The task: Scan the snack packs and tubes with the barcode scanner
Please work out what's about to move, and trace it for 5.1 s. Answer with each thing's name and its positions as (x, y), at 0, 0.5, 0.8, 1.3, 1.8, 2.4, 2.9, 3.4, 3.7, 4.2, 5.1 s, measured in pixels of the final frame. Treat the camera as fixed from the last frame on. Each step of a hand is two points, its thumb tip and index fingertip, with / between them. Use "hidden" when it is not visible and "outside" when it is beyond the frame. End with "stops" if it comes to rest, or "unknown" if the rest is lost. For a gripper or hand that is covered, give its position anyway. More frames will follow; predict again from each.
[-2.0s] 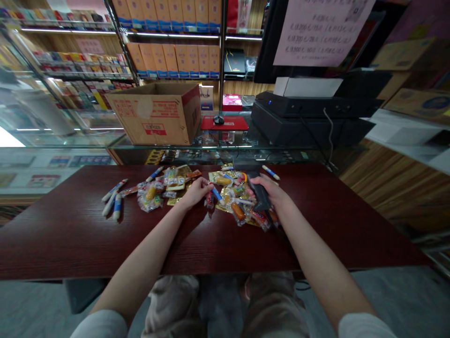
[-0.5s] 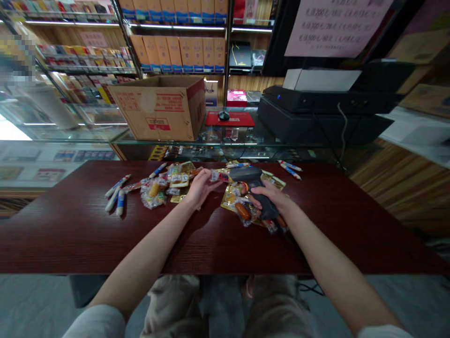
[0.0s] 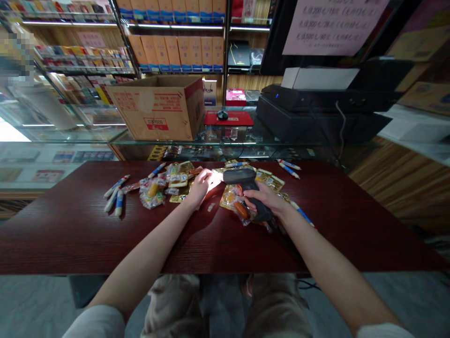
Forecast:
black barcode scanner: (249, 186) (251, 185) (253, 183) (254, 182) (251, 185) (266, 189) (271, 187) (273, 187) (272, 187) (259, 183) (258, 183)
white tube with blue label: (195, 199) (195, 199) (195, 199) (203, 176) (214, 174) (177, 169) (166, 165) hidden hidden hidden hidden
white tube with blue label: hidden hidden hidden hidden hidden hidden hidden (230, 176) (228, 173) (217, 172) (191, 174)
left hand: (216, 173)/(212, 177) (153, 166)/(151, 168) (194, 179)/(184, 187) (203, 183)/(202, 184) (211, 177)/(212, 175) (178, 170)/(173, 169) (167, 167)/(159, 165) (225, 172)/(229, 172) (222, 173)/(223, 175) (205, 165)/(207, 180) (183, 173)/(181, 172)
right hand: (241, 193)/(242, 193) (244, 189)/(242, 192) (246, 187)/(245, 189) (248, 187)/(246, 188) (243, 191)/(243, 191) (255, 179)/(254, 180) (259, 176)/(258, 175) (262, 175)/(260, 175) (259, 176)/(258, 177) (251, 186)/(251, 185) (250, 186)/(248, 188)

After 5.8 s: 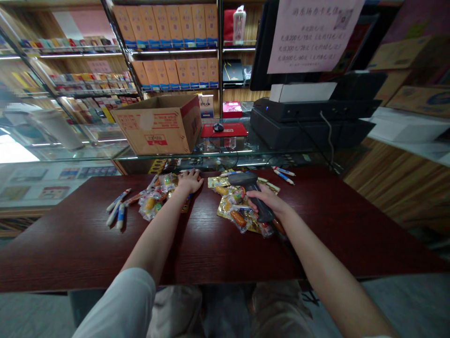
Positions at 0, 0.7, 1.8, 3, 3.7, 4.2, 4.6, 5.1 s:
black barcode scanner: (253, 190) (252, 190) (261, 193) (259, 194) (258, 191) (258, 193) (260, 194) (263, 192)
small green wrapped snack: hidden hidden (211, 191) (214, 185) (216, 177) (219, 179) hidden hidden
left hand: (203, 179)/(200, 171) (187, 174)/(186, 169) (213, 193)/(212, 186) (212, 193)/(215, 182) (213, 177)/(212, 174) (214, 180)/(216, 176) (184, 181)/(185, 176) (223, 193)/(217, 191)

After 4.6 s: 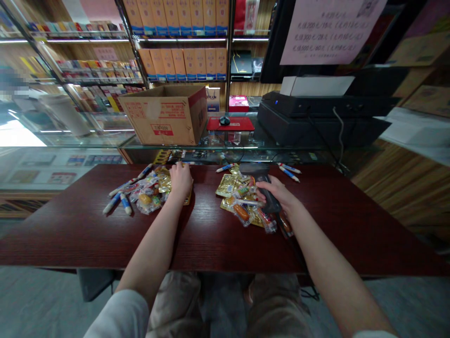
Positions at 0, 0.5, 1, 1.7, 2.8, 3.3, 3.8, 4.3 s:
black barcode scanner: (266, 188) (269, 186) (266, 187) (263, 188) (277, 185) (263, 185) (262, 185) (274, 188)
gold foil snack pack: (226, 186) (227, 183) (219, 181) (215, 169) (180, 171) (180, 171) (180, 171) hidden
white tube with blue label: (224, 168) (224, 168) (224, 168) (224, 168) (227, 166) (219, 168) (223, 170) (199, 172)
left hand: (189, 172)/(190, 167) (227, 186)/(221, 184) (219, 191)/(216, 185) (216, 169)/(218, 166) (223, 168)/(224, 171) (219, 173)/(220, 175) (223, 177)/(223, 177) (199, 173)/(201, 171)
right hand: (254, 184)/(252, 184) (256, 182)/(256, 183) (254, 184)/(256, 183) (252, 186)/(253, 186) (264, 178)/(265, 179) (254, 185)/(253, 186) (254, 186)/(253, 186) (263, 180)/(261, 180)

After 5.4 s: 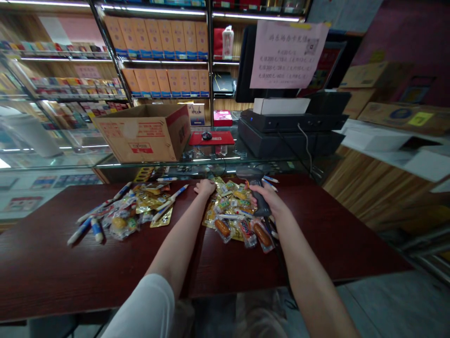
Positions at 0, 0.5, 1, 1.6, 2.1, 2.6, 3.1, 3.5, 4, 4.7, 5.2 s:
black barcode scanner: (258, 193) (255, 197) (243, 198) (240, 199) (249, 200) (256, 202) (257, 203) (251, 203) (246, 202) (232, 202) (229, 203)
gold foil snack pack: (218, 183) (215, 183) (195, 184) (193, 192) (156, 197) (159, 190) (159, 194) stops
gold foil snack pack: (210, 215) (210, 215) (210, 215) (210, 215) (210, 215) (210, 215) (210, 215) (211, 216) (197, 193) (182, 195) (188, 196)
left hand: (216, 186)/(213, 185) (221, 184)/(213, 181) (188, 181)/(186, 179) (190, 187)/(188, 181) (173, 194)/(175, 186) (179, 196)/(175, 192) (213, 206)/(209, 203) (219, 215)/(210, 206) (201, 190)/(199, 189) (177, 178)/(193, 183) (184, 180)/(195, 185)
right hand: (248, 186)/(247, 186) (244, 190)/(245, 189) (233, 199)/(233, 199) (232, 202)/(232, 201) (239, 196)/(239, 196) (243, 192)/(244, 192) (243, 192)/(243, 193) (238, 196)/(238, 196) (234, 198)/(236, 198) (225, 206)/(225, 207) (221, 210)/(224, 208)

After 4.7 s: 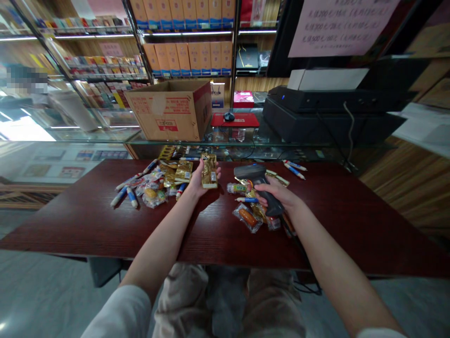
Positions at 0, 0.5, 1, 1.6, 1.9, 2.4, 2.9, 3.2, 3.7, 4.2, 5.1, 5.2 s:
black barcode scanner: (260, 183) (257, 184) (277, 182) (285, 186) (271, 184) (256, 183) (265, 180) (286, 184) (290, 184) (277, 183) (261, 184) (263, 183)
gold foil snack pack: (209, 172) (214, 174) (184, 169) (183, 173) (183, 173) (183, 173) (183, 173) hidden hidden hidden hidden hidden
small green wrapped snack: (236, 189) (236, 189) (236, 189) (238, 189) (229, 175) (222, 173) (203, 163) (188, 166) hidden hidden hidden hidden
small green wrapped snack: hidden hidden hidden hidden hidden hidden hidden (255, 170) (256, 169) (231, 166) (223, 173) (221, 173)
left hand: (202, 156)/(217, 163) (209, 159)/(218, 165) (196, 168)/(193, 162) (237, 195)/(237, 180) (227, 182)/(228, 172) (225, 177)/(224, 170) (204, 171)/(204, 162) (191, 169)/(183, 163) (250, 175)/(248, 167) (227, 172)/(225, 161) (226, 179)/(223, 168) (221, 178)/(220, 168)
right hand: (253, 187)/(251, 188) (248, 189)/(250, 189) (266, 175)/(265, 174) (271, 174)/(272, 175) (261, 180)/(260, 181) (248, 188)/(248, 189) (257, 180)/(256, 181) (275, 171)/(276, 172) (278, 172)/(278, 174) (265, 177)/(263, 179) (253, 187)/(252, 187) (254, 186)/(253, 185)

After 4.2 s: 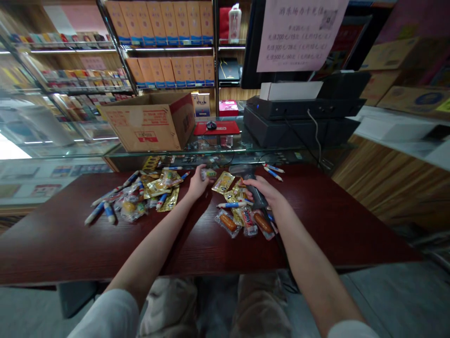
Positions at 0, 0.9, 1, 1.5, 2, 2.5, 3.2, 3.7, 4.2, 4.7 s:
black barcode scanner: (253, 187) (237, 188) (238, 188) (263, 187) (263, 187) (250, 187) (240, 186) (262, 189) (289, 193) (268, 203)
small green wrapped snack: (210, 174) (201, 181) (199, 181) (154, 177) hidden hidden hidden hidden hidden hidden
gold foil snack pack: (224, 183) (224, 183) (224, 183) (224, 183) (228, 178) (201, 182) (203, 185) (181, 173) (187, 187) (187, 187)
white tube with blue label: (231, 205) (231, 205) (231, 205) (231, 205) (231, 205) (231, 205) (231, 205) (231, 205) (231, 205) (222, 187)
left hand: (209, 179)/(207, 169) (208, 186)/(205, 176) (203, 185)/(201, 176) (175, 180)/(170, 173) (230, 185)/(222, 178) (203, 179)/(208, 178) (207, 186)/(210, 179) (182, 180)/(187, 171) (211, 186)/(212, 180) (221, 190)/(219, 191)
right hand: (241, 182)/(241, 184) (228, 192)/(230, 192) (230, 191)/(230, 191) (252, 175)/(253, 176) (252, 176)/(253, 178) (240, 182)/(240, 183) (230, 189)/(233, 189) (248, 176)/(248, 177) (276, 191)/(276, 191) (259, 197)/(257, 200)

